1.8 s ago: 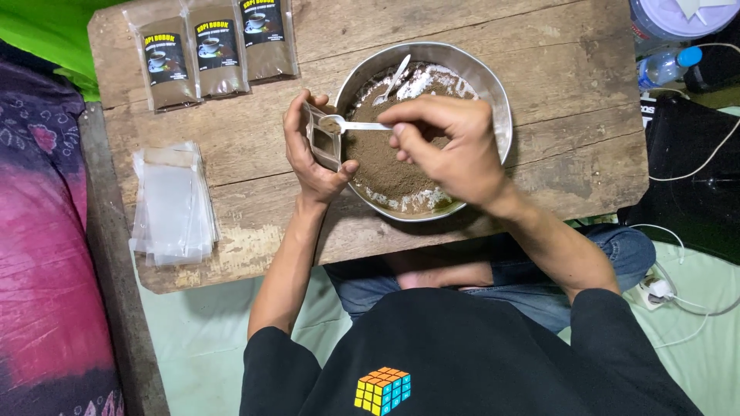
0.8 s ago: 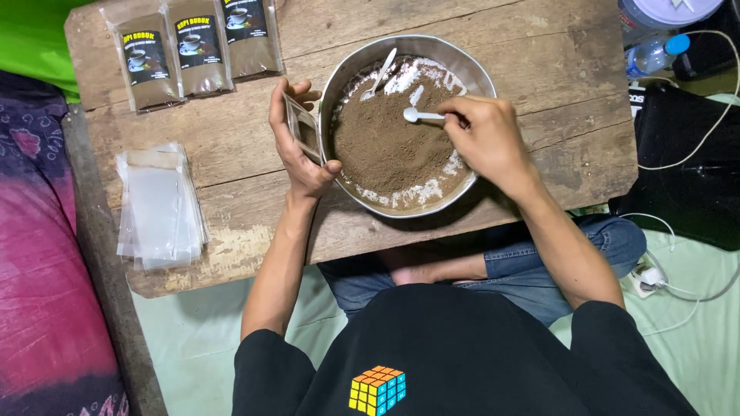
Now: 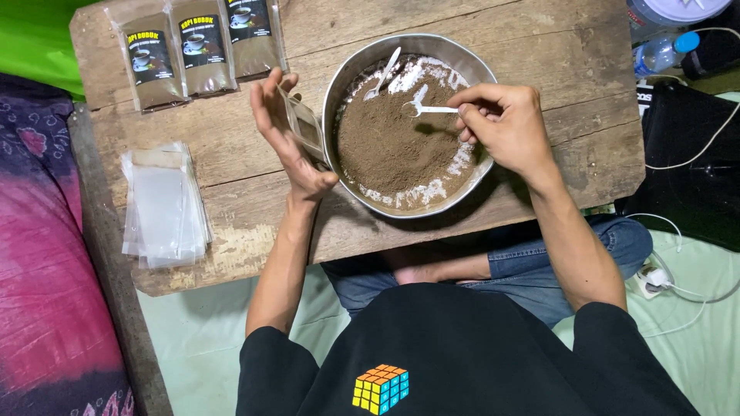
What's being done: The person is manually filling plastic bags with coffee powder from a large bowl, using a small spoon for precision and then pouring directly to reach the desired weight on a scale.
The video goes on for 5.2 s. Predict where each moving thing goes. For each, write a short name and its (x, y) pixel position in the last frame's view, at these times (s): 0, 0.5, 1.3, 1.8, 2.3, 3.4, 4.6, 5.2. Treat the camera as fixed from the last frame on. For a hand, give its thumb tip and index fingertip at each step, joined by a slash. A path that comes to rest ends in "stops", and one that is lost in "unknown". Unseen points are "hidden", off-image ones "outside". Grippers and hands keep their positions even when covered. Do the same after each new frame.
small white plastic spoon: (434, 110) (351, 121) (403, 101) (430, 126) (432, 114) (433, 102) (442, 108) (346, 121)
left hand: (349, 175)/(252, 86) (354, 160)/(291, 91) (355, 173)/(254, 88) (344, 160)/(296, 89) (335, 162)/(268, 77) (346, 184)/(264, 80) (346, 183)/(267, 84) (351, 158)/(300, 88)
right hand: (466, 108)/(451, 102) (396, 118)/(376, 111) (441, 113)/(424, 106) (452, 126)/(436, 117) (461, 111)/(450, 103) (471, 108)/(452, 103) (472, 108)/(460, 101) (390, 123)/(370, 116)

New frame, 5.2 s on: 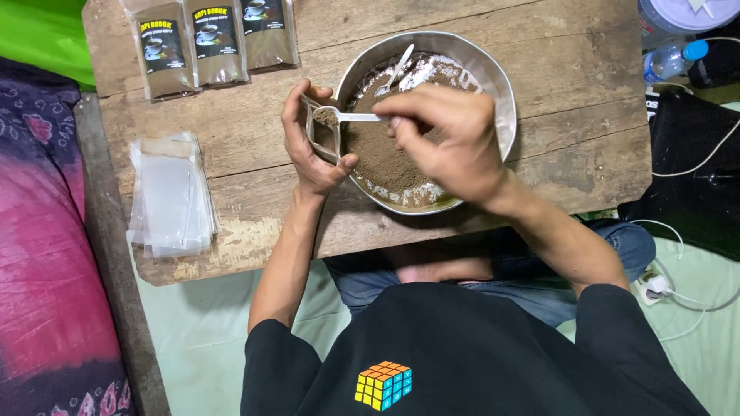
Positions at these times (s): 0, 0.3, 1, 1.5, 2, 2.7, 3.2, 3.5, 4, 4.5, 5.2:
small white plastic spoon: (353, 117) (353, 111) (444, 121) (454, 114) (402, 113) (405, 99) (430, 87) (432, 96) (406, 96) (381, 105) (454, 112)
left hand: (356, 155)/(307, 83) (354, 157)/(306, 82) (349, 150)/(297, 74) (355, 159)/(296, 81) (367, 156)/(307, 78) (362, 164)/(305, 83) (363, 154)/(307, 75) (361, 149)/(313, 77) (365, 146)/(317, 79) (371, 151)/(317, 80) (369, 168)/(308, 96)
right hand: (397, 119)/(377, 112) (396, 135)/(382, 118) (472, 121)/(454, 114) (482, 115)/(469, 111) (442, 107)/(429, 102) (451, 113)/(434, 105) (463, 91)/(446, 80) (457, 93)/(443, 89) (442, 93)/(429, 87) (430, 137)/(414, 116) (482, 115)/(468, 112)

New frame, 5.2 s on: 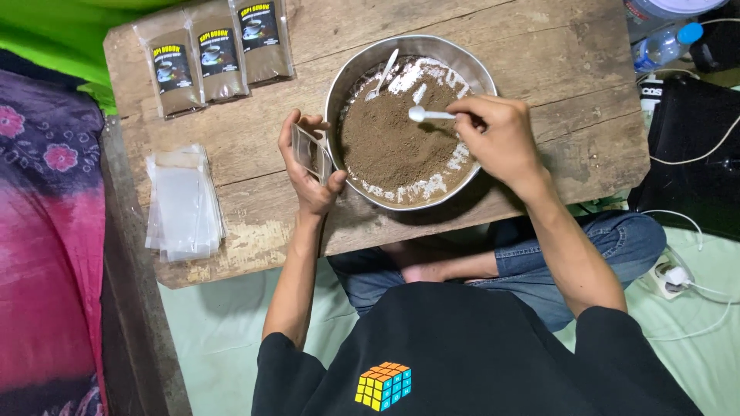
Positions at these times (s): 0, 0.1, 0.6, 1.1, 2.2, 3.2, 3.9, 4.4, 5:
clear plastic pouch with coffee powder: (311, 154) (310, 157) (306, 154) (317, 156) (304, 153) (309, 134) (315, 137) (316, 144) (300, 135)
small white plastic spoon: (434, 114) (433, 122) (434, 112) (351, 129) (424, 110) (415, 105) (398, 111) (333, 125) (421, 105)
left hand: (355, 172)/(295, 110) (352, 178)/(294, 113) (343, 185)/(291, 116) (348, 184)/(300, 119) (329, 187)/(274, 111) (330, 170)/(294, 94) (338, 169)/(300, 98) (345, 177)/(300, 101) (336, 169)/(268, 90)
right hand: (461, 115)/(447, 113) (455, 120)/(443, 121) (454, 114)/(443, 111) (393, 129)/(373, 129) (444, 113)/(432, 109) (438, 102)/(427, 98) (430, 107)/(415, 101) (378, 152)/(361, 131) (448, 108)/(433, 105)

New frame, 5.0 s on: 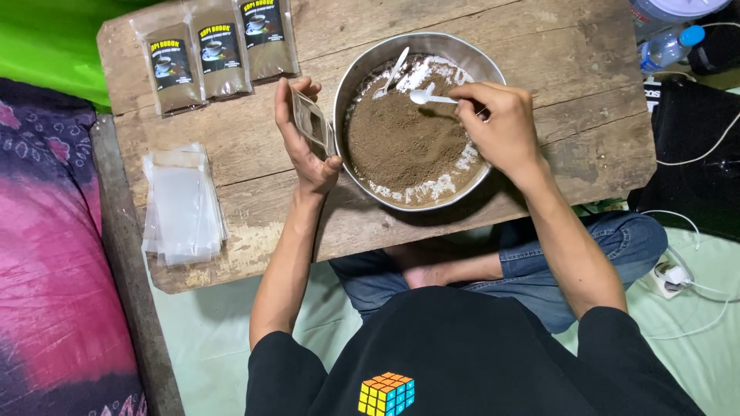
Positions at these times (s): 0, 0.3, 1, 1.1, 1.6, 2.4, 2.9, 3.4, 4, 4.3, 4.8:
clear plastic pouch with coffee powder: (312, 126) (315, 121) (314, 130) (316, 130) (323, 131) (307, 135) (322, 128) (322, 129) (327, 132) (308, 132) (322, 153)
small white plastic spoon: (436, 98) (426, 109) (432, 101) (422, 102) (342, 119) (449, 83) (434, 109) (436, 101) (355, 115) (445, 95) (466, 85)
left hand: (349, 161)/(280, 79) (343, 152)/(298, 81) (344, 165)/(289, 82) (345, 161)/(298, 83) (356, 165)/(304, 85) (333, 174)/(261, 79) (349, 157)/(307, 83) (349, 157)/(307, 84) (362, 164)/(313, 85) (330, 159)/(296, 85) (347, 179)/(297, 99)
right hand: (463, 102)/(448, 98) (450, 109)/(435, 101) (460, 100)/(447, 93) (452, 100)/(441, 93) (380, 128)/(360, 117) (481, 92)/(466, 87) (457, 109)/(445, 104) (464, 99)/(449, 95) (401, 145)/(379, 117) (476, 104)/(462, 98) (490, 93)/(482, 85)

